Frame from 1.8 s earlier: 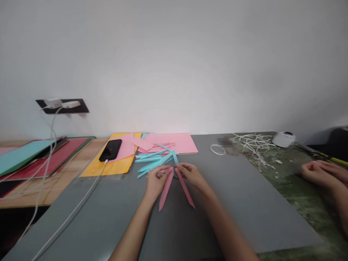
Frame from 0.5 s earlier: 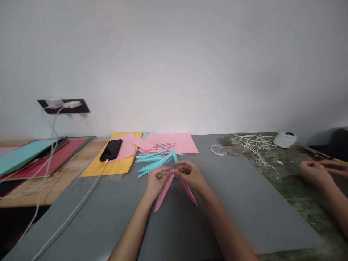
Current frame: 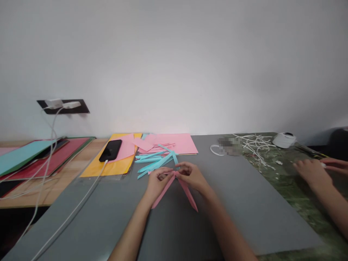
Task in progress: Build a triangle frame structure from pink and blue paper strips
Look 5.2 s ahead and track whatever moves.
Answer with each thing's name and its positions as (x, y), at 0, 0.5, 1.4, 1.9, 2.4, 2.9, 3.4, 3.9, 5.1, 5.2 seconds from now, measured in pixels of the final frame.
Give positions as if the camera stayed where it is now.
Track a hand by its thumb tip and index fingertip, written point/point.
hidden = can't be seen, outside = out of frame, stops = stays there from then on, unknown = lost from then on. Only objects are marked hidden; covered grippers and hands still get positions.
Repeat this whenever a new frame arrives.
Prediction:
pink folded paper strips: (175, 177) (175, 177) (175, 176) (178, 180) (175, 180) (172, 180) (174, 180) (175, 179) (165, 179) (165, 179)
left hand: (174, 174)/(174, 172) (174, 173)/(174, 171) (174, 172)/(175, 171) (175, 173)/(177, 169) (171, 171)/(172, 168) (169, 170)/(171, 168) (168, 168)/(169, 169) (167, 168)/(169, 167) stops
right hand: (175, 174)/(176, 167) (176, 177)/(176, 168) (176, 172)/(177, 165) (177, 170)/(178, 164) (174, 169)/(176, 162) (174, 171)/(174, 162) (176, 168)/(176, 162) (175, 169)/(175, 162) (174, 170)/(170, 165) (174, 171)/(169, 164)

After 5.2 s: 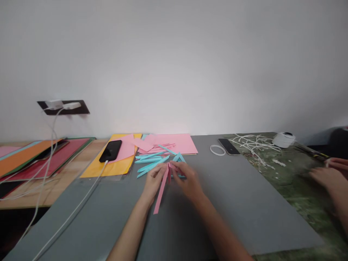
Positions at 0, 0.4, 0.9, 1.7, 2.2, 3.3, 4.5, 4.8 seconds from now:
pink folded paper strips: (165, 179) (172, 185) (175, 185) (171, 180) (172, 179) (169, 179) stops
left hand: (168, 168)/(170, 166) (172, 170)/(175, 174) (173, 170)/(176, 169) (171, 168)/(176, 174) (174, 170)/(176, 169) stops
right hand: (173, 171)/(169, 165) (175, 172)/(170, 168) (176, 171)/(170, 166) (180, 168)/(175, 163) (178, 168)/(174, 164) (174, 170)/(171, 167) stops

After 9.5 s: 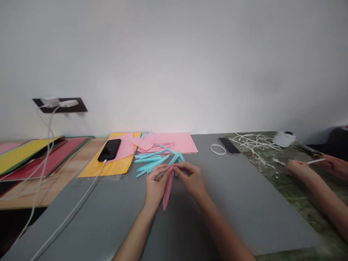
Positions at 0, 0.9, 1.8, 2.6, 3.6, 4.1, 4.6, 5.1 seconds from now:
pink folded paper strips: (170, 182) (171, 183) (167, 183) (171, 173) (171, 171) (169, 172) (170, 177) (171, 176)

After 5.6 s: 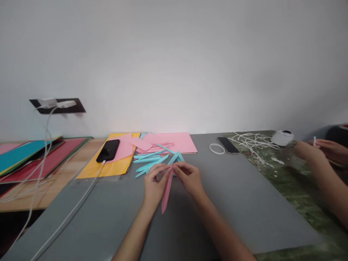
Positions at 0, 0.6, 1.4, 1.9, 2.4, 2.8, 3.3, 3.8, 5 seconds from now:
pink folded paper strips: (169, 181) (170, 171) (169, 169) (170, 175) (173, 173) (171, 171) (172, 171) (172, 167) (168, 178)
left hand: (171, 170)/(171, 169) (172, 172)/(173, 166) (172, 171)/(170, 169) (173, 171)/(176, 167) (170, 169)/(169, 176) (172, 173)/(172, 165) (172, 173)/(173, 165) (169, 170)/(163, 163) (170, 170)/(172, 169)
right hand: (174, 168)/(172, 168) (174, 169)/(172, 169) (175, 167)/(174, 166) (175, 167)/(172, 166) (179, 164)/(177, 162) (174, 167)/(172, 166) (175, 167)/(173, 166) (177, 164)/(175, 164) (173, 169)/(170, 168)

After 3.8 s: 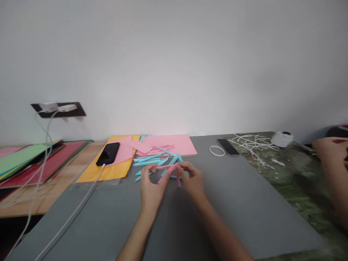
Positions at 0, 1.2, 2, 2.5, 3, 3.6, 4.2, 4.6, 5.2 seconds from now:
pink folded paper strips: (172, 170) (168, 182) (169, 184) (169, 183) (172, 178) (174, 178) (170, 172) stops
left hand: (169, 173)/(163, 166) (170, 173)/(172, 172) (170, 174)/(173, 174) (170, 172)/(173, 172) (164, 169)/(166, 172) (171, 175)/(171, 169) (170, 176)/(172, 170) (169, 176)/(171, 171) (168, 176)/(170, 173)
right hand: (177, 167)/(175, 167) (173, 172)/(170, 171) (173, 172)/(168, 171) (172, 171)/(169, 169) (179, 166)/(176, 165) (173, 170)/(172, 172) stops

